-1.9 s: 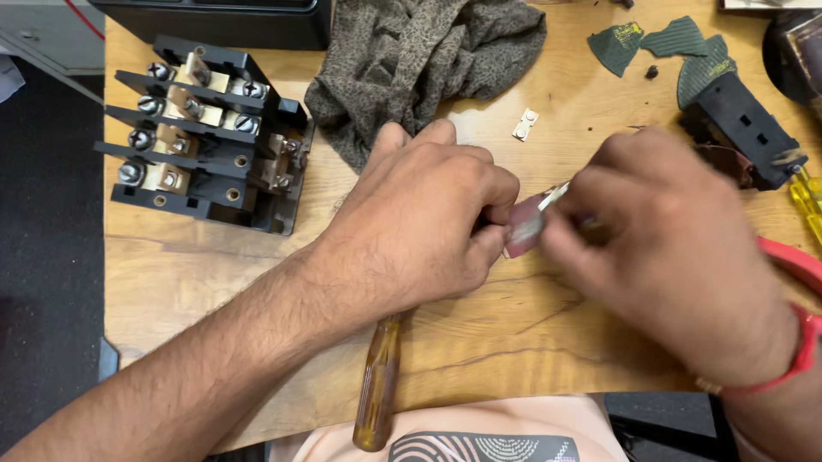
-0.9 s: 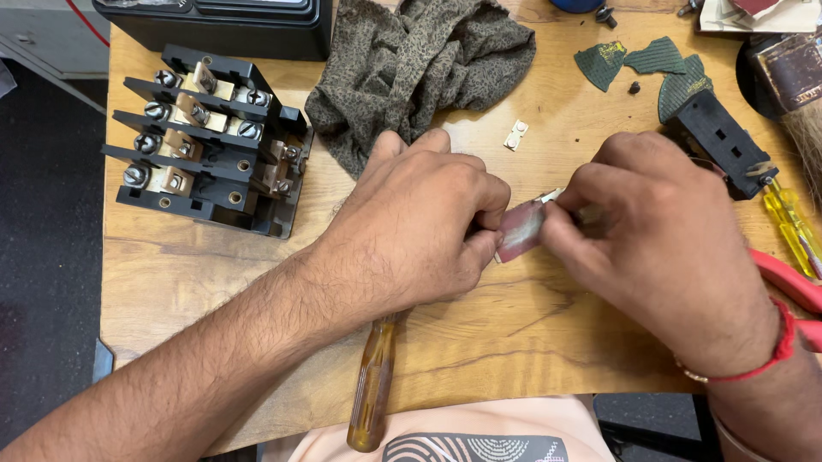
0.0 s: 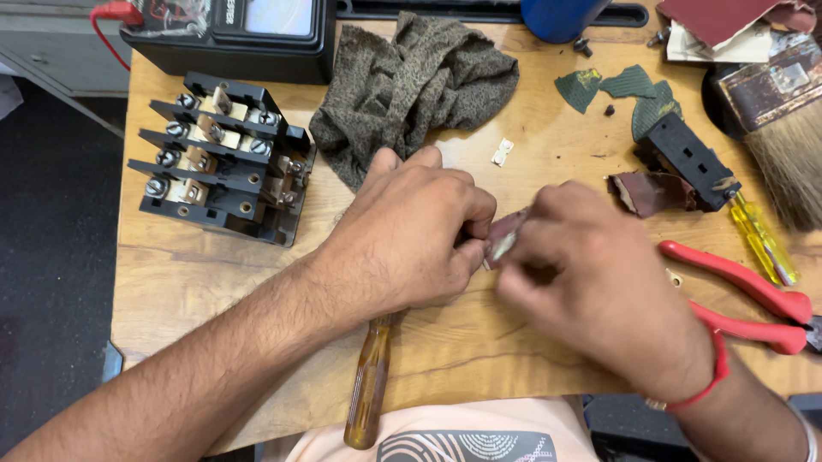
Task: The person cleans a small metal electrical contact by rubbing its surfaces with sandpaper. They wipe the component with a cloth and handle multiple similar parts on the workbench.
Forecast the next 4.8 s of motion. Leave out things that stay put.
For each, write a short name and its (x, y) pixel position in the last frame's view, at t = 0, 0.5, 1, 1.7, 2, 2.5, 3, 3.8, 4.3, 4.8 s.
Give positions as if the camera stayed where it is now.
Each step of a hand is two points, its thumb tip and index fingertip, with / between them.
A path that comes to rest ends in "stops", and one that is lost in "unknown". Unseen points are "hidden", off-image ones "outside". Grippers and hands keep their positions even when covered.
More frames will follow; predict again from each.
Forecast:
small metal electrical contact: (503, 245) (508, 234) (544, 216) (500, 253) (495, 259) (543, 218) (546, 215) (543, 218) (543, 216) (507, 253)
left hand: (476, 245)/(476, 244) (472, 247)/(467, 257) (471, 248)/(469, 258) (473, 251)/(472, 253) (475, 252)/(470, 254) (471, 251)/(472, 260) (473, 257)/(473, 256) (472, 259)/(471, 253) (467, 261)/(465, 265) (472, 256)/(473, 258)
right hand: (512, 260)/(530, 256) (518, 239)/(537, 241) (530, 240)/(544, 233) (519, 273)/(528, 264) (510, 281)/(518, 275) (549, 237)/(558, 225) (556, 236)/(558, 211) (554, 237)/(560, 216) (550, 287)/(542, 256) (538, 301)/(533, 276)

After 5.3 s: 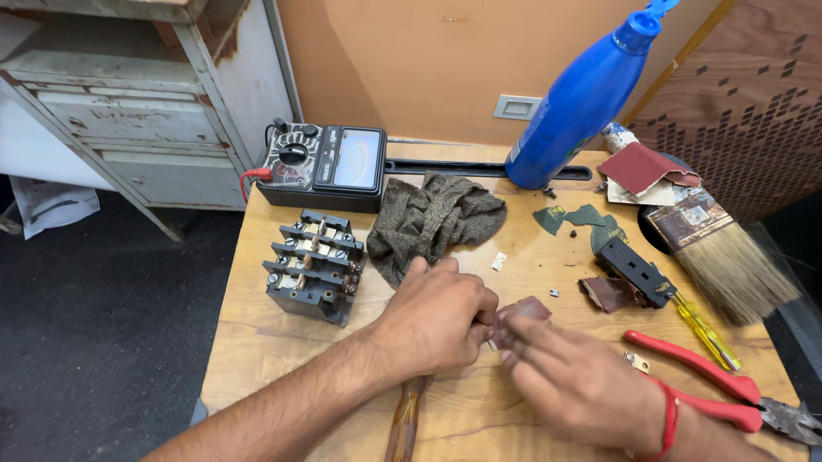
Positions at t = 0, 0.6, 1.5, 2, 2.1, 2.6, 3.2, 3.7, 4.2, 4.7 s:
small metal electrical contact: (500, 334) (500, 334) (527, 308) (509, 323) (549, 299) (547, 304) (567, 296) (536, 318) (502, 339) (526, 320)
small worn maroon sandpaper strip: (520, 318) (522, 318) (514, 322) (512, 323) (521, 328) (523, 329) (523, 334) (517, 332) (517, 331) (511, 335)
right hand: (544, 368)/(523, 340) (535, 381)/(523, 354) (551, 357)/(535, 333) (548, 361)/(526, 332) (562, 324)/(548, 306) (549, 312)/(560, 290) (587, 282)/(606, 275) (541, 320)/(570, 321) (529, 390)/(516, 365) (543, 355)/(535, 343)

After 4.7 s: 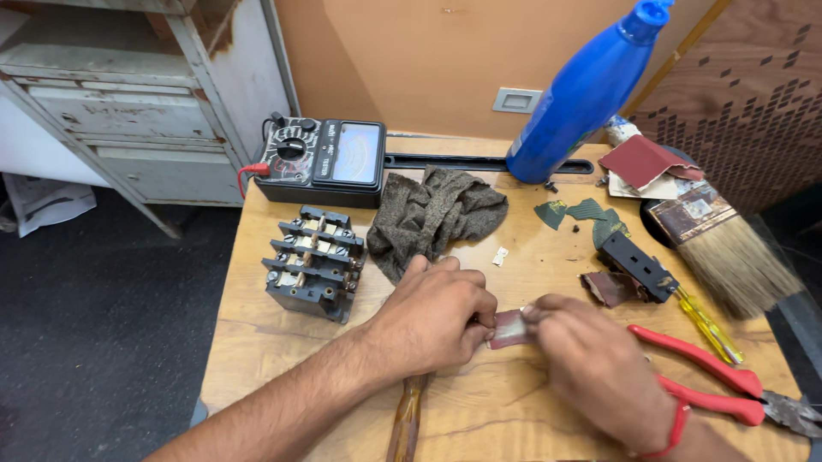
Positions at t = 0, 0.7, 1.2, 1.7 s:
small metal electrical contact: (528, 314) (504, 326) (512, 322) (522, 315)
right hand: (545, 349)/(537, 337) (530, 365)/(519, 352) (534, 346)/(529, 342) (534, 346)/(539, 345)

